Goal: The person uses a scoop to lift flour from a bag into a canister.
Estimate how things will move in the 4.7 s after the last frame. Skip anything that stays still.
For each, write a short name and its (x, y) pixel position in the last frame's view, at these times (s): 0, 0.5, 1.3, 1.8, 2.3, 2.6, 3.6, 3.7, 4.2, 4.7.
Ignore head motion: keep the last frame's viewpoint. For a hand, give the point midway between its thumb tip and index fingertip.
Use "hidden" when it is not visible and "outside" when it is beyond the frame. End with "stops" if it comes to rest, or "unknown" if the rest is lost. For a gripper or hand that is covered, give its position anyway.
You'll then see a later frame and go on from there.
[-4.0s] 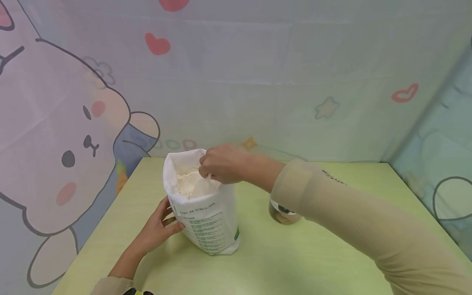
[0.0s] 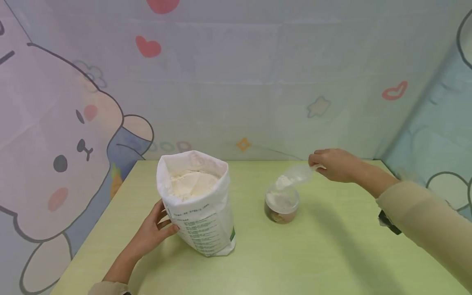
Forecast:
translucent plastic scoop: (295, 176) (298, 175) (297, 174) (297, 175) (294, 175) (296, 174) (292, 176) (292, 175) (280, 162) (261, 139)
right hand: (308, 169) (308, 165) (302, 161) (300, 160) (297, 160) (299, 159) (305, 170) (305, 171) (294, 158) (279, 137)

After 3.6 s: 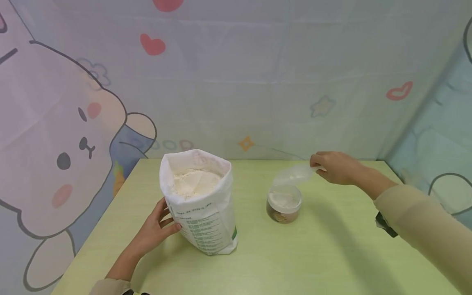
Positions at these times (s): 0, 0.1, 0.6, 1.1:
translucent plastic scoop: (294, 175) (294, 175) (283, 161) (264, 138)
right hand: (308, 170) (308, 171) (297, 158) (282, 136)

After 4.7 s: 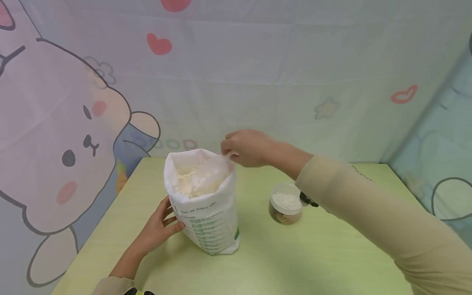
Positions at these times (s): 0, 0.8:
translucent plastic scoop: (212, 170) (229, 153)
right hand: (228, 157) (249, 145)

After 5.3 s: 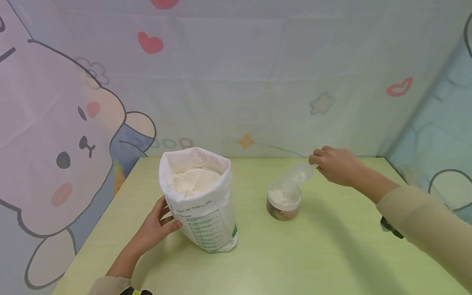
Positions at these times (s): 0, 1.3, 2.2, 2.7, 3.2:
translucent plastic scoop: (298, 175) (309, 177) (315, 189) (313, 194) (315, 197)
right hand: (309, 166) (319, 186) (323, 197) (322, 202) (321, 203)

